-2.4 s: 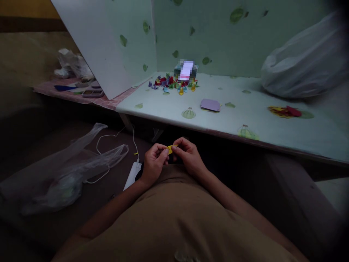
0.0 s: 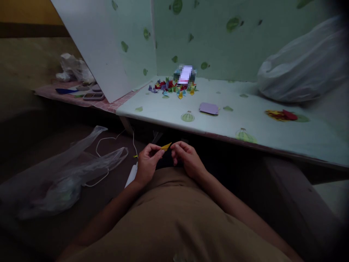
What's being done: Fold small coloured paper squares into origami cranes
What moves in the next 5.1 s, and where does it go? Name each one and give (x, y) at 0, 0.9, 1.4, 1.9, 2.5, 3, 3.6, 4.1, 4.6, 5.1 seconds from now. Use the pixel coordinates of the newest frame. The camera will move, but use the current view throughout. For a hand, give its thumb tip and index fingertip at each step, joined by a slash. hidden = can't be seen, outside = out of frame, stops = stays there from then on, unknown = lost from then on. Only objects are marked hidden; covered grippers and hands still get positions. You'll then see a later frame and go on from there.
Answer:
yellow folded origami paper: (166, 147) (170, 154) (169, 155) (166, 152) (167, 153) (167, 153) (167, 154) (169, 158) (166, 154) (169, 156)
left hand: (164, 150)/(162, 150) (168, 153)/(168, 151) (169, 154)/(166, 150) (165, 153)/(161, 145) (167, 154)/(165, 150) (166, 154)/(165, 150) (165, 152)/(165, 151) (168, 156)/(167, 152) (165, 152)/(166, 153) (166, 153)/(167, 154)
right hand: (174, 145)/(171, 149) (170, 151)/(173, 157) (168, 152)/(172, 158) (169, 152)/(170, 155) (169, 152)/(169, 155) (169, 152)/(169, 156) (168, 154)/(171, 156) (170, 152)/(171, 157) (168, 154)/(169, 155) (170, 152)/(173, 155)

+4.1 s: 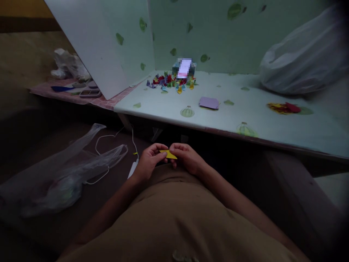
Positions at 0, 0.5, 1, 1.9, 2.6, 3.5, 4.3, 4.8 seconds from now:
yellow folded origami paper: (168, 154) (166, 150) (168, 152) (166, 151) (167, 151) (167, 151) (167, 147) (166, 152)
right hand: (169, 149)/(171, 153) (168, 150)/(168, 151) (169, 148)/(173, 151) (168, 149)/(170, 152) (168, 150)/(170, 151) (169, 148)/(168, 152) (165, 152)/(166, 148) (166, 151)/(170, 153)

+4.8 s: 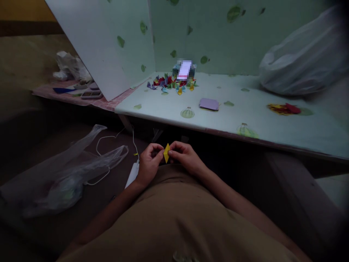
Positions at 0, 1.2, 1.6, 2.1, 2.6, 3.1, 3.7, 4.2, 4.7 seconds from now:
yellow folded origami paper: (166, 153) (165, 149) (163, 145) (168, 147) (173, 143) (171, 146) (170, 147) (170, 145) (172, 145)
left hand: (165, 150)/(163, 150) (167, 150)/(165, 151) (164, 147)/(161, 149) (165, 151)/(166, 153) (170, 151)/(171, 149) (168, 148)/(170, 149) (168, 148)/(168, 150) (169, 149)/(166, 149) (172, 149)/(172, 153)
right hand: (167, 152)/(170, 154) (167, 151)/(170, 149) (170, 149)/(165, 147) (166, 156)/(167, 148) (171, 146)/(171, 148) (171, 145)/(171, 150) (169, 147)/(171, 149) (169, 148)/(171, 150) (172, 145)/(174, 150)

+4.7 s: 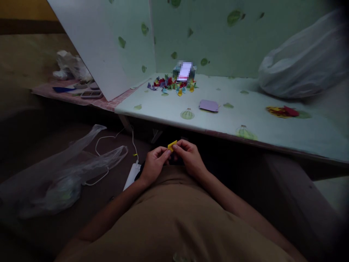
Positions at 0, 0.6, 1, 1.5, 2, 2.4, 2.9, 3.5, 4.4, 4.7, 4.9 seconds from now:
yellow folded origami paper: (172, 146) (173, 146) (174, 146) (172, 147) (172, 150) (172, 151) (170, 151) stops
left hand: (172, 150)/(171, 154) (171, 151)/(171, 157) (171, 152)/(170, 158) (168, 151)/(167, 148) (171, 151)/(167, 149) (170, 153)/(173, 149) (167, 149)/(164, 147) (170, 153)/(168, 154) (167, 148)/(166, 151) stops
right hand: (172, 146)/(174, 151) (171, 146)/(175, 153) (172, 145)/(178, 153) (172, 148)/(173, 151) (171, 149)/(172, 153) (171, 149)/(172, 153) (170, 150)/(171, 154) stops

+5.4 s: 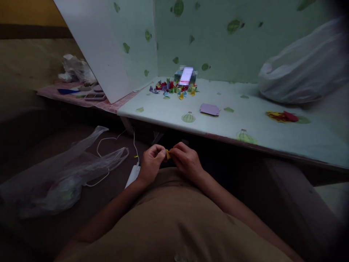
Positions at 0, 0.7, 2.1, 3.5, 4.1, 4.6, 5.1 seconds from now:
left hand: (167, 150)/(166, 153) (166, 158)/(168, 160) (171, 151)/(168, 153) (169, 152)/(167, 155) (168, 153)/(165, 155) (164, 150)/(161, 152) (167, 153)/(165, 155)

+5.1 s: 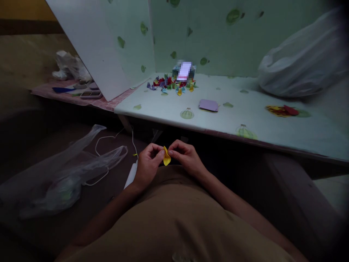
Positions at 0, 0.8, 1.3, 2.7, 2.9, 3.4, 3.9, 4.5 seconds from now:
yellow folded origami paper: (166, 156) (168, 157) (168, 155) (165, 149) (167, 149) (169, 150) (167, 146) (170, 146)
left hand: (166, 151)/(164, 152) (167, 151)/(165, 152) (167, 149)/(165, 150) (160, 148)/(161, 147) (161, 151)/(165, 149) (165, 152)/(167, 148) (166, 149)/(161, 143) (168, 151)/(166, 149)
right hand: (167, 152)/(169, 154) (168, 151)/(170, 156) (169, 149)/(170, 153) (167, 152)/(172, 150) (167, 152)/(170, 151) (175, 149)/(174, 151) (170, 148)/(172, 149) (171, 146)/(174, 147)

